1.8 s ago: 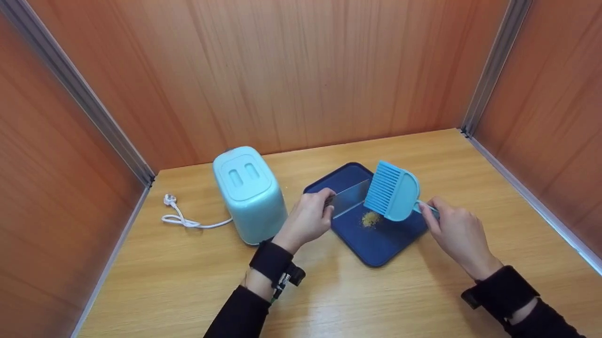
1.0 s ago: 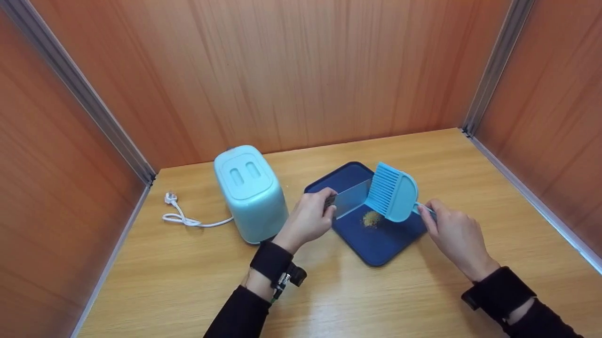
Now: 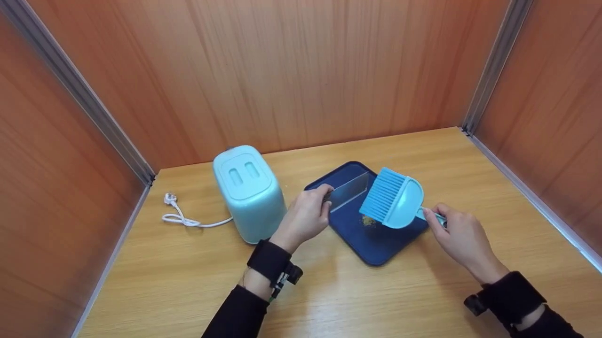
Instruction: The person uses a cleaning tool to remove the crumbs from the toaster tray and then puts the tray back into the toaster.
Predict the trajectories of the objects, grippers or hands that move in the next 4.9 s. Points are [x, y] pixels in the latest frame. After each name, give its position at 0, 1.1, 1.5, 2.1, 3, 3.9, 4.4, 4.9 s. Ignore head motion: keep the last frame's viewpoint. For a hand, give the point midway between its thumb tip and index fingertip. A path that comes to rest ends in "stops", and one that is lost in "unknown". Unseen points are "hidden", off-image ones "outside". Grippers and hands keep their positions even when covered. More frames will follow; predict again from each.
light blue hand brush: [398, 202] [393, 213] [392, 213] [389, 214] [377, 230] [389, 218] [401, 197] [401, 189]
right hand: [424, 217] [418, 225] [420, 226] [415, 227] [402, 238] [413, 229] [425, 215] [423, 210]

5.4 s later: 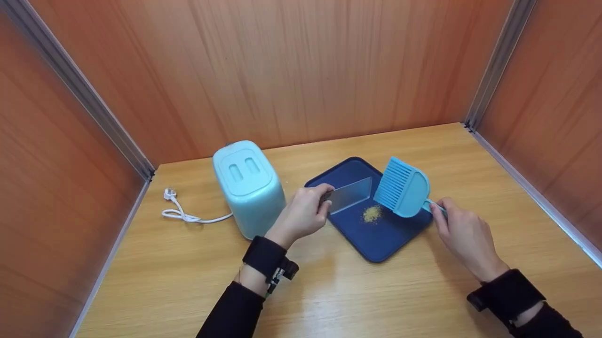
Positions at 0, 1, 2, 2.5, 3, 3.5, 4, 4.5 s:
light blue hand brush: [407, 191] [404, 180] [400, 187] [400, 189] [401, 185] [391, 204] [380, 218] [385, 210]
right hand: [430, 211] [427, 204] [424, 210] [425, 212] [424, 209] [417, 219] [406, 228] [410, 223]

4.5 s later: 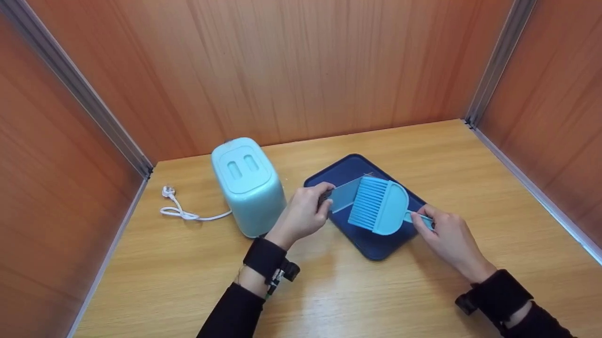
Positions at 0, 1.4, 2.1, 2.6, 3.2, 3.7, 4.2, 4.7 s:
light blue hand brush: [386, 207] [390, 215] [393, 208] [392, 205] [390, 215] [384, 222] [384, 226] [389, 215]
right hand: [410, 220] [414, 227] [419, 222] [418, 220] [415, 226] [410, 231] [410, 233] [416, 228]

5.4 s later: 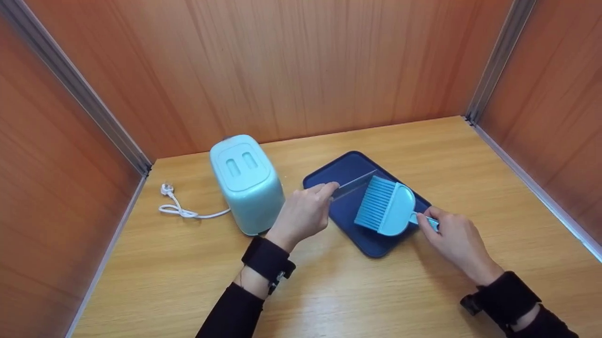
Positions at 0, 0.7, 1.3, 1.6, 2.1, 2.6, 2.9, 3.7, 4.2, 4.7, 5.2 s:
light blue hand brush: [391, 207] [393, 204] [391, 210] [390, 216] [382, 219] [389, 211] [395, 209] [390, 208] [389, 213] stops

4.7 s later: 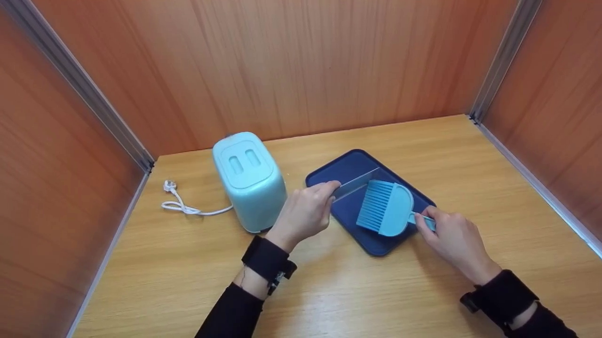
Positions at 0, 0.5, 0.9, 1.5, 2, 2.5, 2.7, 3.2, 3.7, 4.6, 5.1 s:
light blue hand brush: [391, 209] [393, 211] [375, 230] [385, 215] [398, 207] [394, 204] [394, 203] [393, 211] [388, 212] [397, 206] [390, 207]
right hand: [416, 223] [419, 224] [401, 235] [411, 227] [422, 221] [420, 221] [419, 220] [419, 223] [416, 226] [421, 220] [416, 223]

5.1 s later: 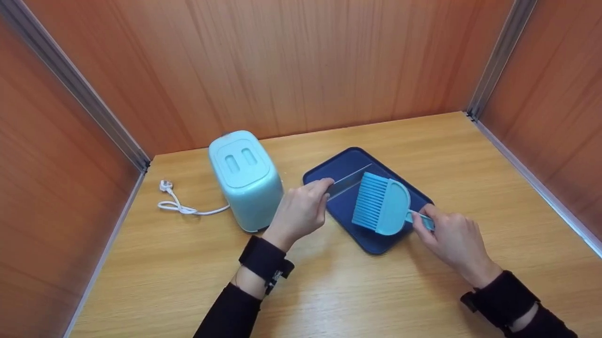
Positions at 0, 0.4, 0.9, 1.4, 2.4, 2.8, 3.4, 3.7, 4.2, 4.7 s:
metal toaster crumb tray: [347, 182] [347, 183] [353, 185] [346, 183] [327, 196] [323, 197] [321, 197] [317, 194] [313, 188] [312, 190]
light blue hand brush: [388, 206] [387, 203] [403, 194] [430, 180] [478, 191] stops
left hand: [328, 189] [327, 189] [330, 190] [323, 189] [301, 203] [298, 204] [296, 206] [296, 205] [298, 209] [308, 216]
right hand: [413, 221] [412, 219] [426, 212] [455, 202] [499, 216] [495, 218] [496, 220] [491, 214] [426, 203] [348, 225]

